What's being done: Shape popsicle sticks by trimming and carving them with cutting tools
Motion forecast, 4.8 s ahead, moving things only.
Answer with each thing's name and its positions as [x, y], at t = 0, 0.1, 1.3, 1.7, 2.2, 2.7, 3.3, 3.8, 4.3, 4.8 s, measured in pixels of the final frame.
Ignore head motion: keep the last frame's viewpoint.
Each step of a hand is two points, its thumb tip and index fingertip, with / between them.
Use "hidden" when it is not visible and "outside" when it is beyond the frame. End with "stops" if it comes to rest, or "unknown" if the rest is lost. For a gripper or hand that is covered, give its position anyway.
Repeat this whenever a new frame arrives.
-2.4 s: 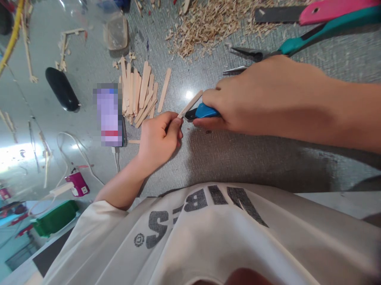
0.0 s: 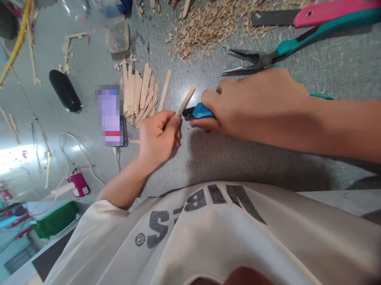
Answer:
wooden popsicle stick: [186, 101] [187, 103] [184, 98] [184, 97] [183, 98] [182, 97] [182, 96] [187, 99] [197, 103] [196, 103]
blue utility knife: [202, 112] [202, 112] [204, 109] [204, 108] [204, 106] [203, 109] [207, 90] [224, 127] [228, 142] [232, 143]
left hand: [179, 115]/[178, 130] [178, 116]/[178, 130] [180, 114]/[181, 128] [181, 113]/[182, 125] [181, 112]/[182, 124] [180, 113]/[182, 125] [179, 111]/[181, 123] [179, 111]/[182, 124] [185, 125]/[189, 129] [188, 125]/[189, 127]
right hand: [194, 123]/[212, 103] [194, 124]/[212, 103] [194, 117]/[216, 100] [193, 120]/[214, 104] [194, 117]/[216, 104] [194, 117]/[215, 103] [196, 102]/[223, 107] [198, 115]/[202, 116] [195, 123]/[206, 140] [189, 124]/[205, 137]

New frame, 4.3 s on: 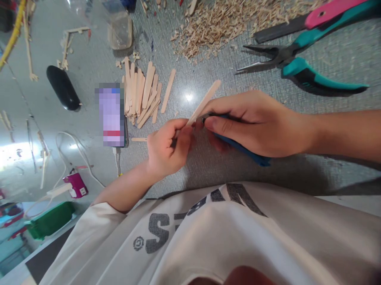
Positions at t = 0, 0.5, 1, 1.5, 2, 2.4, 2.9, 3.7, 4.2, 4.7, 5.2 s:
blue utility knife: [236, 145] [240, 146] [243, 147] [249, 151] [248, 150] [245, 148] [251, 151] [248, 148] [244, 149] [244, 150] [247, 153]
left hand: [191, 126]/[194, 130] [194, 126]/[193, 129] [194, 127]/[193, 128] [197, 127]/[195, 133] [198, 129]/[200, 139] [198, 124]/[196, 134] [200, 128]/[197, 136] [203, 127]/[199, 139] [199, 124]/[195, 132] [199, 124]/[196, 132] [202, 126]/[198, 139]
right hand: [202, 124]/[213, 142] [195, 126]/[210, 139] [195, 122]/[207, 137] [197, 128]/[208, 140] [198, 128]/[213, 144] [197, 126]/[210, 139] [193, 131]/[212, 144] [194, 131]/[215, 146] [194, 127]/[210, 142] [197, 126]/[211, 140] [198, 129]/[210, 144]

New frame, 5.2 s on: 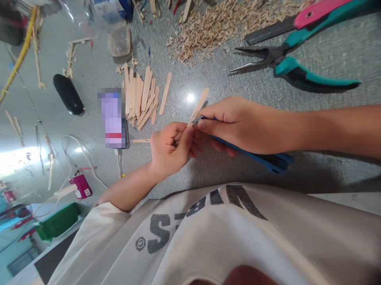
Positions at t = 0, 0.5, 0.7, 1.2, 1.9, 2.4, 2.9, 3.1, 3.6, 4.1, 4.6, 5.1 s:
left hand: [197, 126]/[195, 139] [198, 127]/[195, 140] [195, 124]/[193, 136] [197, 125]/[194, 137] [196, 122]/[192, 132] [195, 121]/[191, 132] [193, 122]/[191, 132] [195, 123]/[193, 132] [197, 123]/[191, 137] [198, 123]/[190, 135] [195, 127]/[195, 134] [196, 128]/[198, 145]
right hand: [195, 129]/[206, 144] [191, 131]/[208, 147] [187, 128]/[205, 144] [194, 129]/[205, 144] [187, 129]/[206, 142] [187, 131]/[205, 143] [185, 128]/[205, 142] [185, 130]/[206, 143] [187, 129]/[207, 145] [191, 125]/[207, 140] [197, 125]/[208, 142] [194, 127]/[209, 145]

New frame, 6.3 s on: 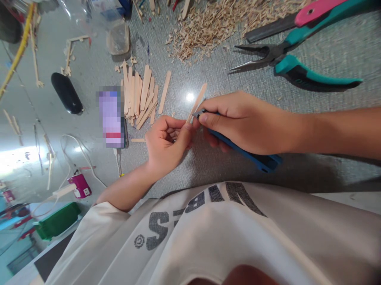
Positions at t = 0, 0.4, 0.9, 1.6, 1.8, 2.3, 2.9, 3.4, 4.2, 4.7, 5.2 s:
wooden popsicle stick: [197, 103] [195, 103] [185, 99] [194, 115] [191, 118] [192, 117] [190, 120] stops
blue utility knife: [237, 148] [237, 150] [209, 121] [203, 125] [206, 118] [206, 116] [202, 115] [199, 119] [197, 117] [200, 116] [202, 115]
left hand: [201, 121]/[183, 130] [203, 124]/[185, 131] [183, 114]/[177, 119] [181, 125]/[185, 125] [183, 124]/[185, 125] [186, 123]/[187, 126] [186, 125]/[186, 129] [184, 128]/[184, 128] [185, 128]/[185, 130] stops
right hand: [195, 121]/[208, 136] [197, 121]/[208, 138] [204, 125]/[203, 129] [205, 129]/[209, 118] [203, 124]/[214, 111] [202, 122]/[216, 108] [199, 122]/[207, 106] [197, 126]/[201, 107] [193, 125]/[197, 105] [199, 123]/[203, 108] [201, 122]/[203, 108]

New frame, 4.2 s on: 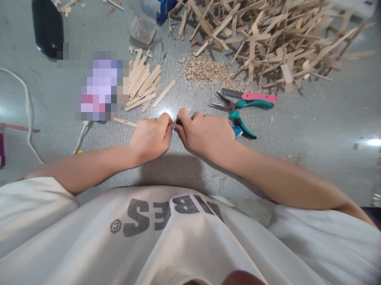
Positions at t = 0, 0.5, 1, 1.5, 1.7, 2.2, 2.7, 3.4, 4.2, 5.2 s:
right hand: [177, 127]/[183, 115] [182, 126]/[186, 119] [184, 126]/[186, 119] [185, 128]/[182, 118] [185, 127]/[181, 112] [183, 125]/[189, 119] [183, 125]/[189, 119] [179, 129]/[187, 120] [181, 128]/[186, 121] [178, 130]/[181, 119]

